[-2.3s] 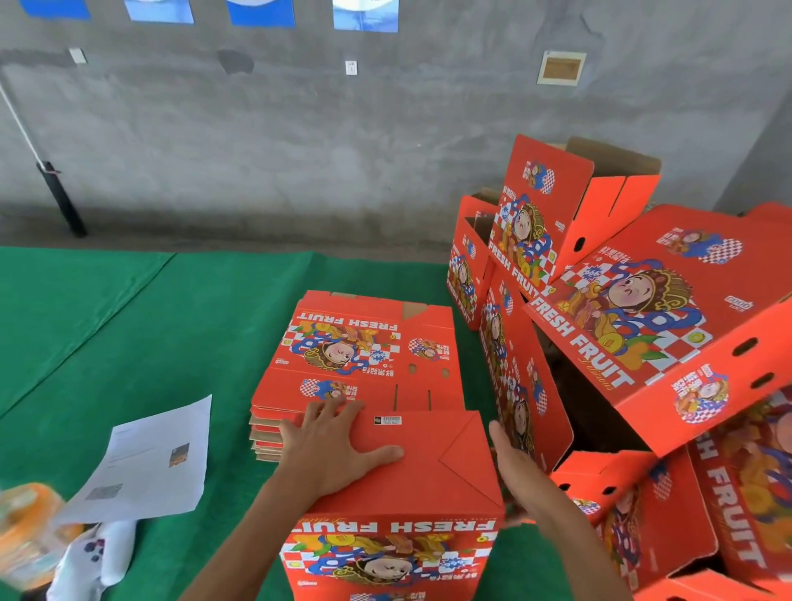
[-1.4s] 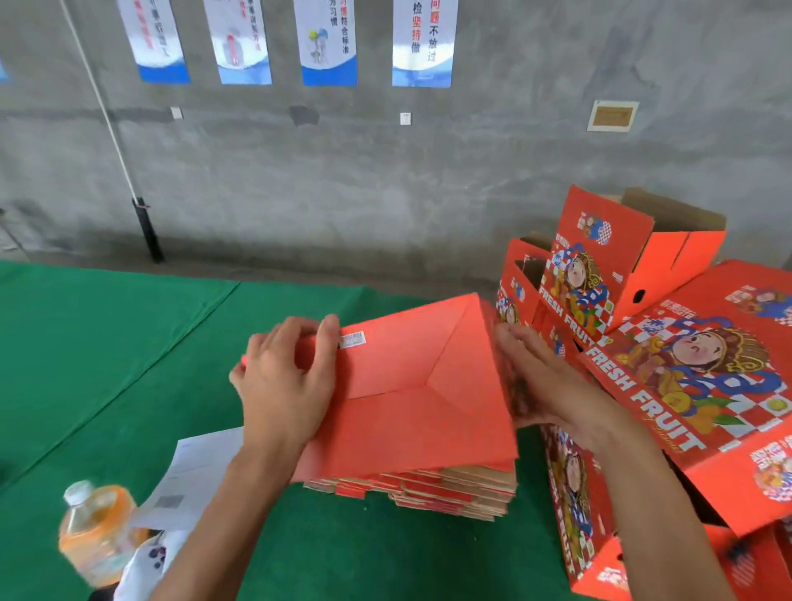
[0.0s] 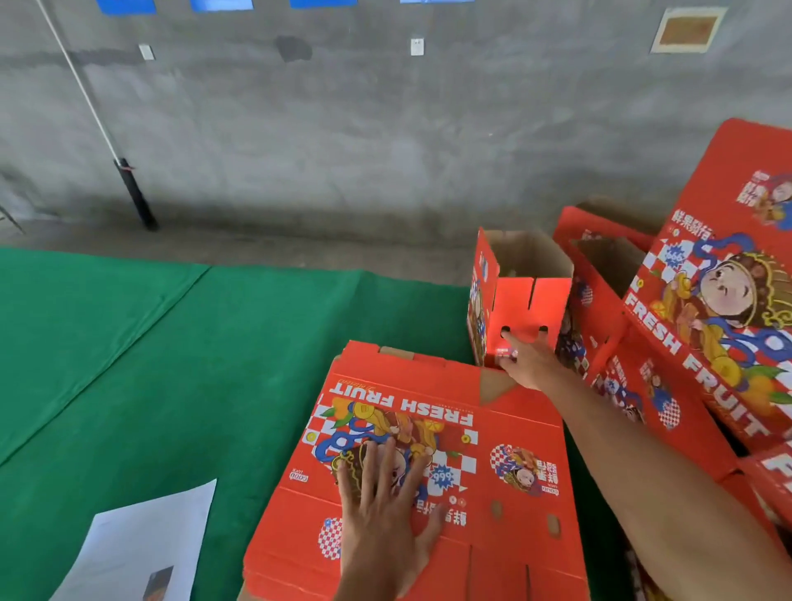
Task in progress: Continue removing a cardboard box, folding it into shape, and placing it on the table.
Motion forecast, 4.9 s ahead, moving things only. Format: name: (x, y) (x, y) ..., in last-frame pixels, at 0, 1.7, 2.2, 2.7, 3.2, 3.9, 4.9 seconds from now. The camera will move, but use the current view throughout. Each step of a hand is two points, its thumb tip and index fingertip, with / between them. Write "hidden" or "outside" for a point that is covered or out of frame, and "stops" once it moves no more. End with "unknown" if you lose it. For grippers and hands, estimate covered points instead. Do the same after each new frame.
red fresh fruit cardboard box: (421, 471) outside outside outside outside outside outside
left hand: (444, 506)/(424, 462) outside outside outside outside outside outside
right hand: (505, 358)/(504, 331) outside outside outside outside outside outside

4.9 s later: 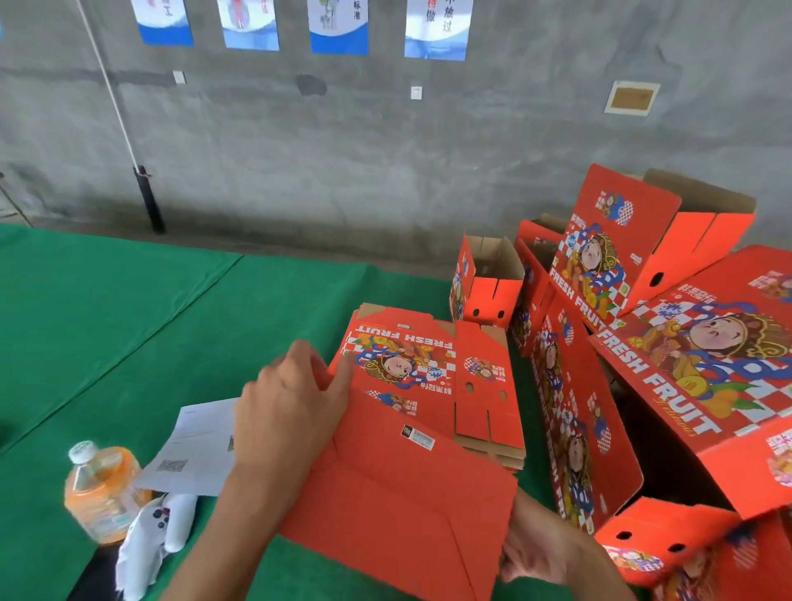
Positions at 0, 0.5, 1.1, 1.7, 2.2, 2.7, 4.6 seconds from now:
red fresh fruit cardboard box: (396, 496) (388, 308) (428, 345) (425, 284) (433, 254) (444, 275) (444, 275)
red fresh fruit cardboard box: (427, 375) (427, 375) (427, 375) (427, 375) (427, 375) (427, 375) (475, 526)
left hand: (353, 357)/(321, 381) (293, 301)/(289, 259) (376, 322)/(352, 318) (394, 359)/(387, 343) (402, 331)/(385, 321) (400, 329)/(370, 314) (405, 465)/(392, 416)
right hand: (495, 451)/(454, 530) (481, 370)/(490, 341) (467, 406)/(476, 381) (418, 338)/(422, 324) (417, 275)/(421, 259) (432, 314)/(437, 308) (582, 340)/(496, 306)

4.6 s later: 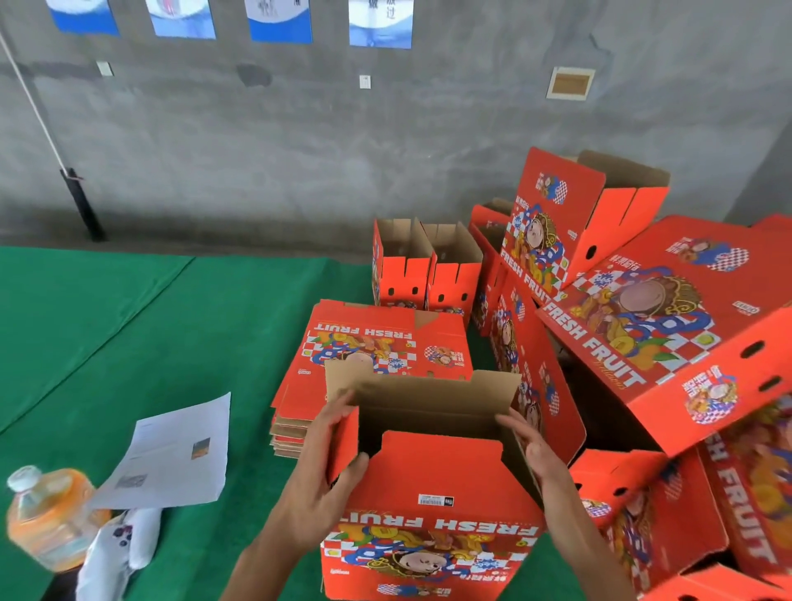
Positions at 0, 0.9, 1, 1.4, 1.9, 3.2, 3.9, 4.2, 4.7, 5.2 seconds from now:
red fresh fruit cardboard box: (427, 489) (418, 509) (417, 510) (426, 511) (416, 506) (413, 499) (417, 504) (421, 502) (410, 503) (399, 337)
left hand: (365, 446)/(351, 401) (331, 457)/(331, 445) (346, 479)/(343, 448) (352, 520)/(339, 466) (384, 496)/(379, 416) (386, 465)/(382, 403) (402, 469)/(381, 404) (400, 455)/(387, 406) (393, 426)/(377, 396) (324, 278)/(325, 306)
right hand: (506, 307)/(441, 285) (538, 441)/(491, 446) (519, 461)/(504, 465) (503, 415)/(495, 464) (449, 464)/(456, 424) (455, 473)/(438, 453) (436, 474)/(437, 477) (518, 421)/(505, 428) (499, 473)/(497, 533) (494, 295)/(487, 292)

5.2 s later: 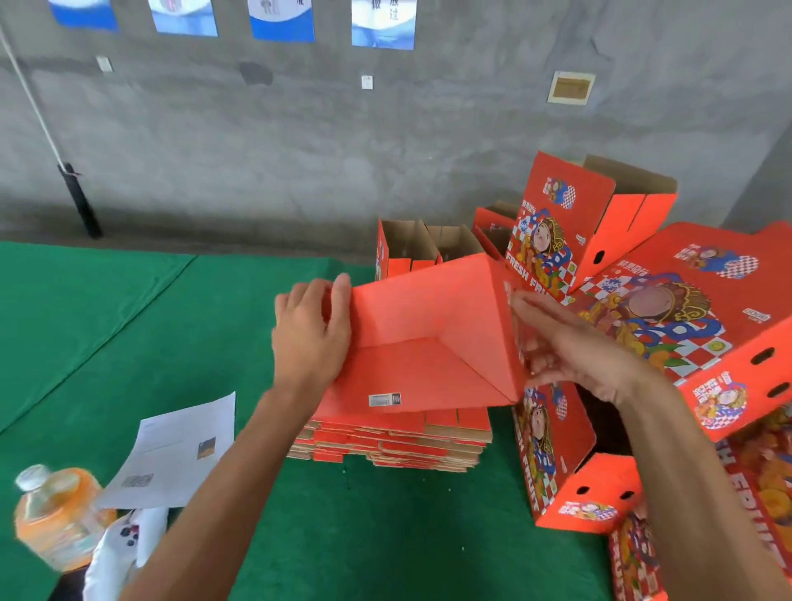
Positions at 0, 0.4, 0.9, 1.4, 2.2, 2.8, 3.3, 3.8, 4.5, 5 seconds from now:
red fresh fruit cardboard box: (421, 341) (439, 223) (476, 161) (478, 192) (482, 204) stops
red fresh fruit cardboard box: (396, 419) (396, 419) (396, 419) (396, 419) (399, 336) (429, 334) (439, 412) (432, 499) (459, 466) (482, 434)
left hand: (344, 281)/(342, 308) (429, 260)/(417, 238) (450, 201)/(445, 176) (457, 219)/(453, 200) (342, 373)/(304, 364) (325, 362)/(328, 375) (343, 402)/(333, 375) (356, 442)/(338, 388) (382, 446)/(386, 411) (405, 434)/(410, 399)
right hand: (514, 300)/(503, 296) (444, 292)/(436, 254) (470, 227)/(463, 200) (474, 241)/(471, 216) (447, 392)/(465, 396) (537, 378)/(533, 397) (522, 422)/(488, 404) (512, 424)/(508, 395) (539, 419)/(507, 423) (521, 417)/(497, 398)

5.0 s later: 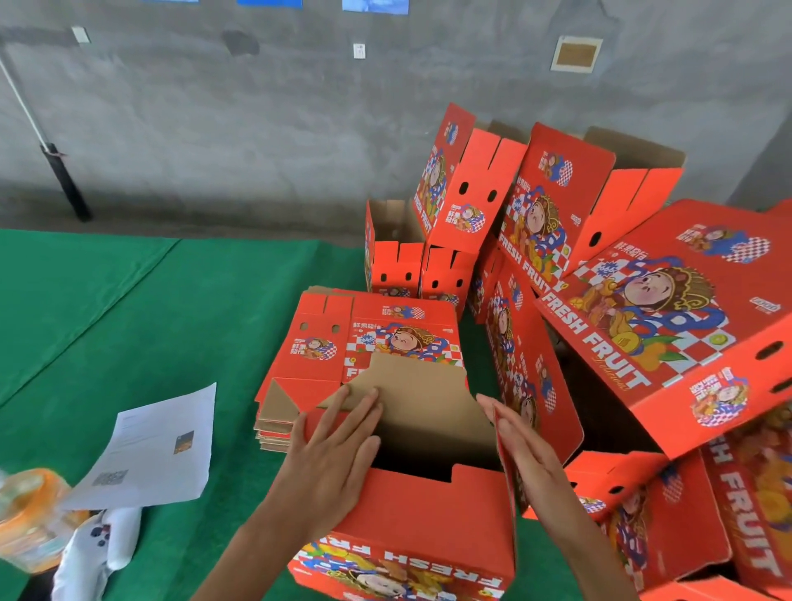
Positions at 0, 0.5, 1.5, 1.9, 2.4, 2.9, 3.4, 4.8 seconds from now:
red fresh fruit cardboard box: (408, 489) (409, 483) (403, 506) (393, 510) (400, 502) (437, 265) (416, 90) (390, 179)
red fresh fruit cardboard box: (365, 347) (365, 347) (365, 347) (365, 347) (365, 347) (365, 347) (365, 347) (375, 376)
left hand: (373, 438)/(383, 397) (400, 452)/(384, 398) (402, 446)/(372, 395) (374, 423)/(358, 396) (376, 412)/(348, 403) (366, 278)/(368, 259) (382, 160)/(367, 121) (350, 339)/(340, 319)
right hand: (499, 419)/(476, 396) (465, 453)/(463, 420) (451, 454)/(459, 424) (490, 466)/(476, 505) (500, 472)/(488, 533) (486, 272)/(488, 244) (399, 182)/(392, 150) (410, 345)/(433, 333)

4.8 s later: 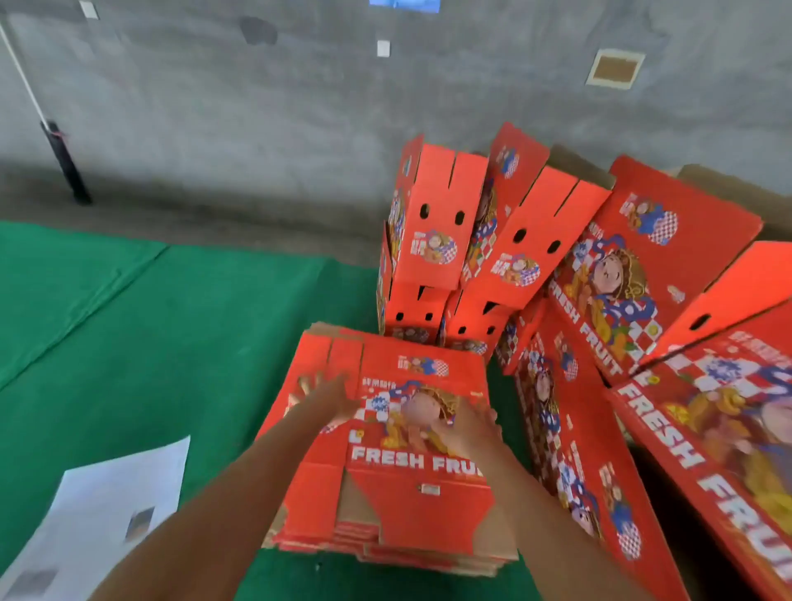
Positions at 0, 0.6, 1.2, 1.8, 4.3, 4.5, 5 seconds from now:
red fresh fruit cardboard box: (386, 440) outside outside hidden hidden hidden hidden
left hand: (360, 400)/(349, 370) (308, 474)/(276, 455) (265, 448)/(230, 428) (225, 498)/(228, 484) outside/(346, 594) outside/(332, 581) outside/(295, 552)
right hand: (434, 416)/(462, 398) (474, 498)/(516, 518) (511, 467)/(520, 468) (549, 464)/(527, 461) (569, 505)/(518, 521) (559, 544)/(540, 562) (629, 584)/(565, 567)

